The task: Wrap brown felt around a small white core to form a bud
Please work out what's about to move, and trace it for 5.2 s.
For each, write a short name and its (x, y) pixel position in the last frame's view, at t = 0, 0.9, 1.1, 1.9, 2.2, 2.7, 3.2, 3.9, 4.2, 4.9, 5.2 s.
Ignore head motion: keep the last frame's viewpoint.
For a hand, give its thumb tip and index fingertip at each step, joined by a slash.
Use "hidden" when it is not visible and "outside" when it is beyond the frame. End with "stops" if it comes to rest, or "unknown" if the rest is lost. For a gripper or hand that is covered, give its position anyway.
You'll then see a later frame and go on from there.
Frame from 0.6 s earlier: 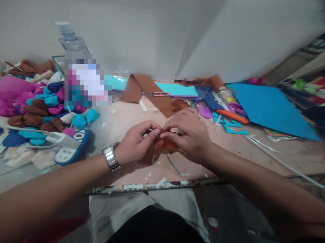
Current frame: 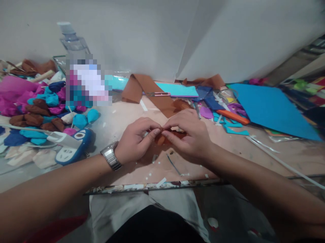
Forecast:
left hand: (160, 131)/(162, 133) (161, 133)/(164, 135) (159, 130)/(164, 132) (163, 130)/(164, 135) (165, 138)/(166, 129) (161, 136)/(162, 124) (163, 132)/(161, 131) (164, 132)/(161, 129) (165, 135)/(167, 131) (163, 130)/(162, 128) (163, 131)/(164, 130)

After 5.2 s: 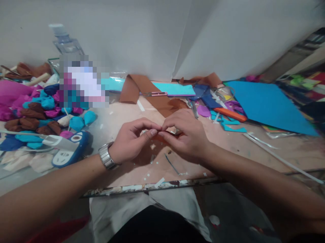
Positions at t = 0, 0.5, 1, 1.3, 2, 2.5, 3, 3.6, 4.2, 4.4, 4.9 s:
left hand: (159, 131)/(161, 130) (158, 130)/(157, 127) (158, 130)/(156, 128) (157, 130)/(156, 128) (157, 133)/(159, 130) (157, 133)/(159, 130) (158, 129)/(157, 127) (158, 130)/(159, 128) (159, 132)/(155, 121) (159, 138)/(159, 119) (160, 140)/(159, 129)

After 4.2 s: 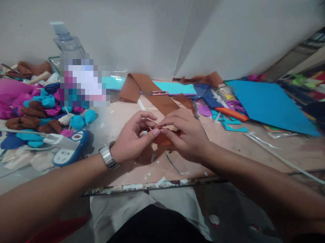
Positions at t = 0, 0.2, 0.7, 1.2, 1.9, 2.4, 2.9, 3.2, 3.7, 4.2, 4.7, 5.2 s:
left hand: (160, 131)/(156, 120) (161, 137)/(160, 119) (161, 139)/(160, 128) (159, 131)/(160, 127) (158, 127)/(157, 125) (162, 132)/(160, 126) (162, 132)/(159, 126) (161, 132)/(162, 127) (161, 131)/(158, 125) (161, 131)/(159, 126) (160, 129)/(157, 125) (159, 128)/(157, 127)
right hand: (162, 129)/(159, 128) (163, 129)/(163, 129) (163, 127)/(165, 127) (159, 131)/(162, 130) (159, 132)/(162, 129) (162, 129)/(164, 130) (161, 130)/(164, 129) (161, 129)/(163, 129) (160, 129)/(164, 129) (159, 132)/(165, 130) stops

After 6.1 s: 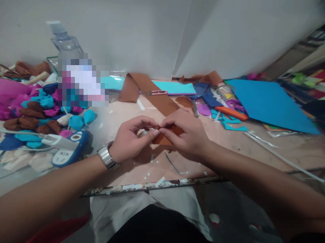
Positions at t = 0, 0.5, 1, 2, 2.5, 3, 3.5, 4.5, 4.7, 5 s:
brown felt strip: (162, 138) (162, 139) (162, 138) (161, 136) (163, 138) (163, 141) (163, 139) (163, 134) (168, 132) (167, 131)
left hand: (159, 132)/(157, 127) (159, 132)/(158, 127) (158, 130)/(158, 126) (160, 143)/(161, 126) (156, 134)/(159, 120) (157, 132)/(159, 127) (157, 132)/(159, 127) (159, 129)/(157, 124) (159, 129)/(159, 126) (160, 132)/(161, 122)

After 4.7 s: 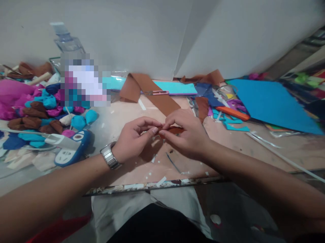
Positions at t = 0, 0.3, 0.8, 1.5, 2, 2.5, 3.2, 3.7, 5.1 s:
brown felt strip: (170, 132) (169, 131) (163, 130) (164, 131) (160, 131) (160, 132) (159, 131) (161, 129) (162, 135)
left hand: (161, 129)/(161, 126) (162, 132)/(163, 122) (160, 133)/(163, 110) (161, 132)/(161, 121) (160, 126)/(158, 124) (161, 129)/(161, 124) (161, 129)/(158, 123) stops
right hand: (160, 131)/(165, 131) (159, 131)/(165, 130) (159, 133)/(159, 127) (158, 136)/(162, 129) (160, 130)/(162, 128) (162, 129)/(165, 129) (163, 130)/(163, 130) (161, 129)/(164, 129) (162, 129)/(164, 127)

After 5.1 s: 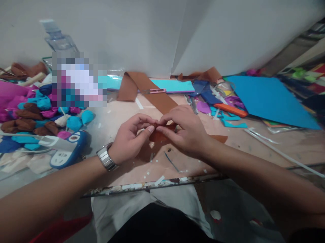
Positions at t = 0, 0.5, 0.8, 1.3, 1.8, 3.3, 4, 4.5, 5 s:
brown felt strip: (159, 134) (159, 132) (159, 133) (158, 130) (159, 128) (156, 133) (158, 138) (158, 129) (159, 127)
left hand: (155, 127)/(155, 124) (156, 129)/(156, 121) (156, 129)/(158, 114) (156, 127)/(156, 125) (156, 128)/(159, 126) (154, 125)/(161, 126) (156, 128)/(161, 130) (160, 135)/(161, 125) (160, 136)/(159, 130)
right hand: (159, 128)/(160, 126) (158, 128)/(160, 127) (158, 129)/(159, 128) (157, 130)/(160, 127) (156, 131)/(161, 127) (157, 130)/(160, 128) (157, 132)/(154, 126) (161, 123)/(162, 121) (163, 119)/(165, 118)

